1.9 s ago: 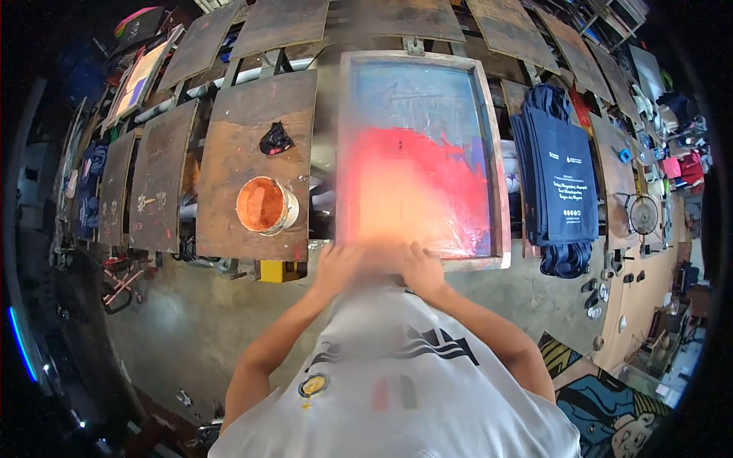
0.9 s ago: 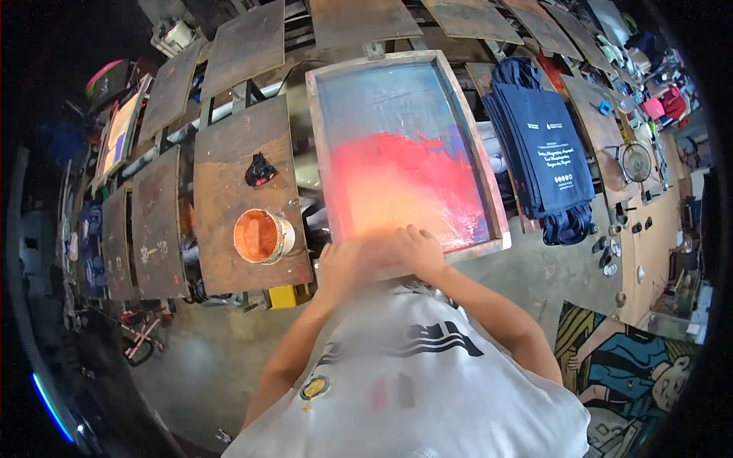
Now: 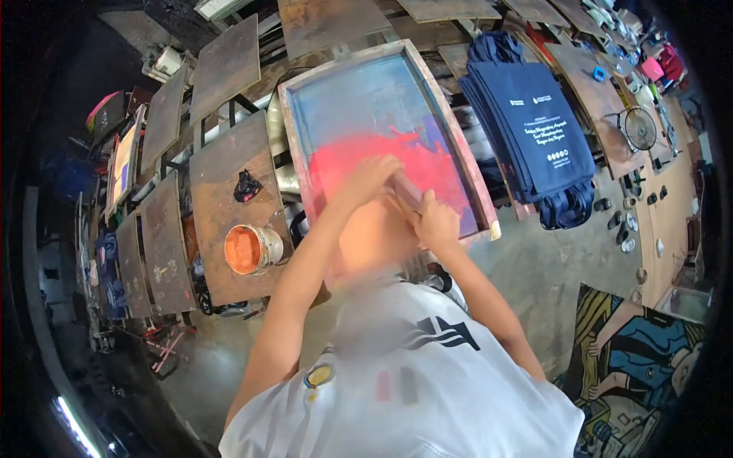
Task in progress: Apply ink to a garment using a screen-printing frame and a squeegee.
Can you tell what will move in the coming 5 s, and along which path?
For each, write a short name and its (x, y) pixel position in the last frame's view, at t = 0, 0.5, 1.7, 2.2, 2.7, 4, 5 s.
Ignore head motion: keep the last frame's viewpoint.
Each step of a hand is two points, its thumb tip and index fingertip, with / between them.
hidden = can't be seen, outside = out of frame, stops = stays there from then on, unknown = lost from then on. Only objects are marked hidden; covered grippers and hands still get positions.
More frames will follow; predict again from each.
wooden squeegee with amber blade: (403, 191) (405, 189) (347, 201) (378, 172) (343, 183) (334, 200) (343, 195)
left hand: (391, 195)/(401, 172) (391, 190)/(401, 166) (343, 213)/(327, 201) (359, 174)/(364, 150) (336, 188)/(326, 165) (330, 210)/(309, 197) (339, 203)/(316, 188)
right hand: (417, 214)/(429, 205) (415, 211)/(428, 204) (364, 206)/(369, 183) (383, 191)/(398, 176) (363, 188)/(368, 167) (354, 196)/(347, 175) (362, 197)/(357, 174)

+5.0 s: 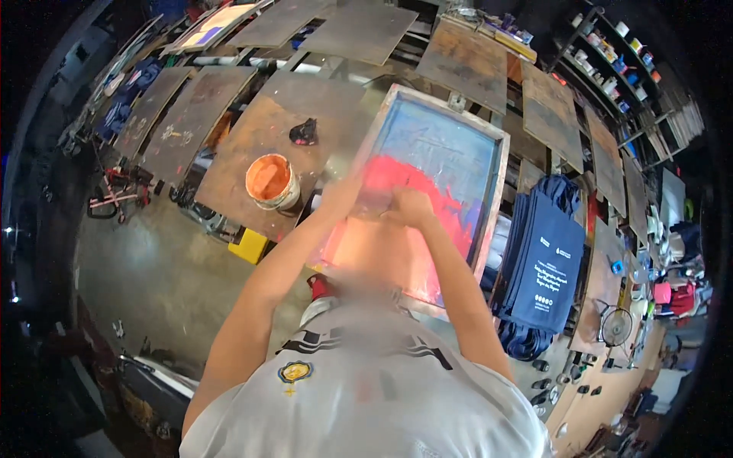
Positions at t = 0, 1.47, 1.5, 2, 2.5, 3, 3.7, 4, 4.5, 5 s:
wooden squeegee with amber blade: (373, 204) (372, 210) (371, 211) (362, 208) (367, 207) (394, 214) (407, 224) (387, 226) (402, 220) (387, 206)
left hand: (366, 207)/(359, 182) (369, 209)/(360, 186) (368, 207)/(358, 186) (356, 215)/(343, 194) (361, 219)/(345, 196) (377, 212)/(382, 189) (395, 219)/(407, 199) (376, 225)/(393, 203) (389, 218)/(408, 200) (376, 209)/(378, 182)
right hand: (387, 217)/(396, 198) (381, 221)/(395, 201) (380, 221)/(393, 202) (376, 213)/(384, 193) (383, 217)/(386, 199) (396, 229)/(417, 220) (404, 237)/(429, 236) (382, 238)/(406, 245) (396, 233)/(421, 238) (390, 224)/(411, 211)

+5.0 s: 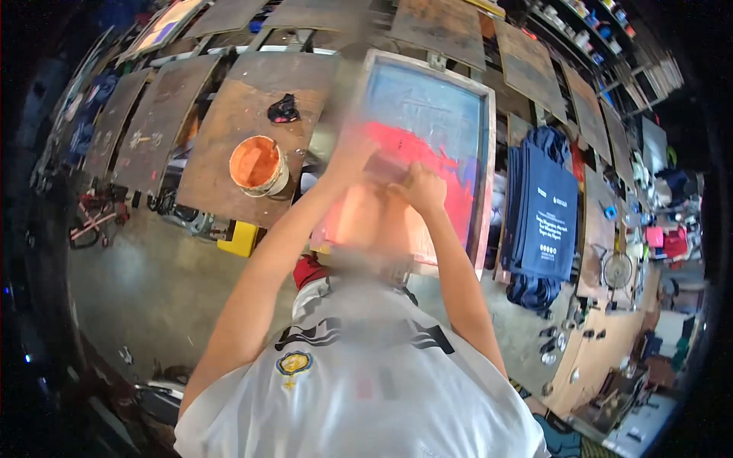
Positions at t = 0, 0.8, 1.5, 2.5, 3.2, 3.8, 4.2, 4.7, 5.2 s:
wooden squeegee with amber blade: (385, 172) (380, 179) (351, 202) (375, 192) (437, 221) (371, 188) (389, 161) (368, 235) (377, 178)
left hand: (373, 177)/(372, 148) (368, 185)/(368, 157) (357, 217)/(331, 206) (367, 198)/(361, 176) (425, 215)/(449, 201) (365, 194)/(366, 164) (381, 168)/(376, 144) (350, 235)/(345, 217) (363, 179)/(360, 162)
right hand: (390, 190)/(409, 174) (385, 195)/(404, 181) (371, 202)/(362, 182) (395, 203)/(402, 184) (433, 239)/(453, 242) (379, 203)/(400, 189) (398, 177)/(412, 163) (386, 238)/(390, 232) (400, 186)/(403, 182)

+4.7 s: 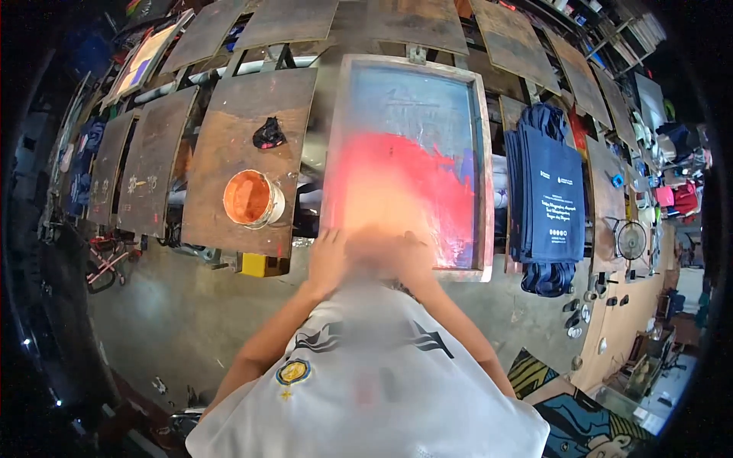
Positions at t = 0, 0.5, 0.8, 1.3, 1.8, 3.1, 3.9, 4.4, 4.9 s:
wooden squeegee with amber blade: (372, 251) (372, 192) (366, 250) (396, 187) (373, 216) (390, 213) (367, 204) (381, 194) (395, 201)
left hand: (354, 254)/(345, 237) (359, 195)/(353, 178) (352, 251)/(344, 233) (386, 190)/(378, 171) (362, 211)/(356, 190) (365, 194)/(358, 171) (325, 169)/(343, 149) (341, 167)/(349, 158) (307, 170)/(307, 158)
right hand: (390, 250)/(393, 244) (397, 196)/(400, 191) (390, 247)/(394, 242) (413, 195)/(423, 189) (393, 228)/(394, 214) (395, 212)/(347, 238) (380, 218)/(395, 203) (397, 213)/(418, 201) (403, 215)/(421, 211)

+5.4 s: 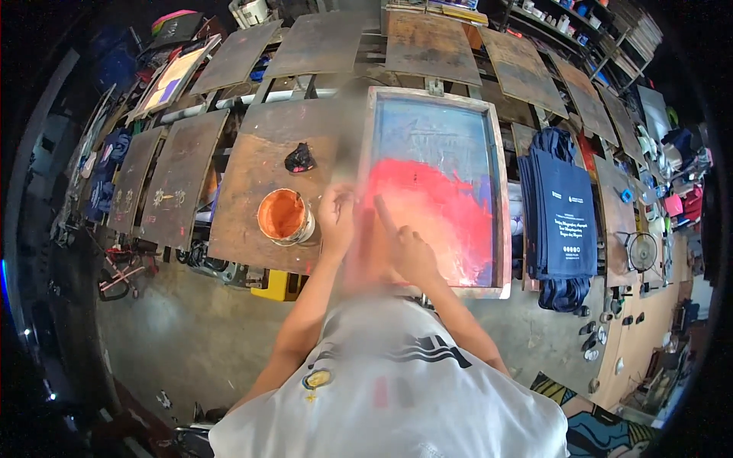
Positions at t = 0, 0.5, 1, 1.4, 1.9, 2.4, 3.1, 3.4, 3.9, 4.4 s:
wooden squeegee with amber blade: (387, 229) (374, 234) (412, 212) (416, 228) (373, 248) (370, 246) (400, 225) (400, 265) (427, 201) (427, 197)
left hand: (349, 195)/(351, 187) (356, 172)/(358, 161) (414, 182)/(416, 173) (414, 203)/(423, 196) (358, 217)/(369, 215) (326, 229)/(337, 229) (356, 243)/(359, 237) (373, 255)/(372, 249) (378, 254)/(370, 243) (352, 234)/(347, 237)
right hand: (388, 253)/(403, 238) (359, 248)/(369, 234) (402, 207)/(403, 208) (410, 213)/(409, 227) (389, 222)/(392, 236) (361, 254)/(373, 226) (419, 224)/(417, 213) (416, 266)/(408, 256) (430, 214)/(434, 201) (428, 209)/(437, 183)

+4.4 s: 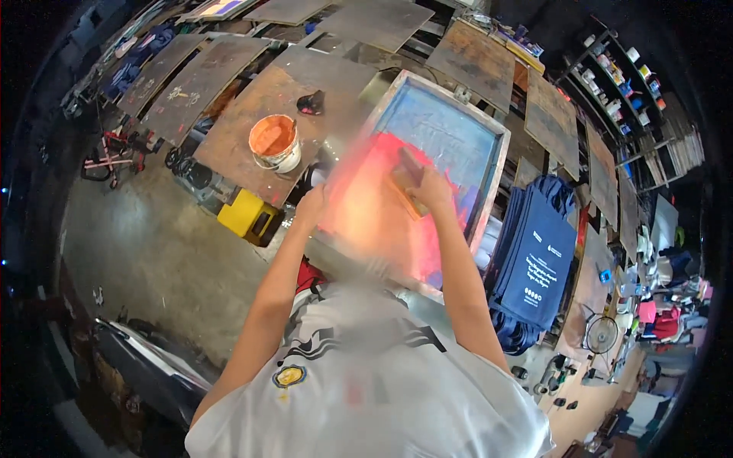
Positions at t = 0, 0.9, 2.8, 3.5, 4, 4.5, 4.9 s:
wooden squeegee with amber blade: (411, 181) (395, 176) (379, 210) (392, 201) (411, 202) (380, 183) (365, 182)
left hand: (327, 187)/(322, 190) (331, 176)/(325, 190) (335, 174)/(330, 186) (328, 174)/(325, 185) (330, 176)/(331, 184) (333, 198)/(339, 194) (317, 228)/(331, 217)
right hand: (408, 192)/(426, 173) (395, 190)/(406, 168) (386, 225)/(389, 198) (394, 217)/(405, 192) (406, 210)/(432, 198) (371, 184)/(397, 182) (357, 182)/(382, 181)

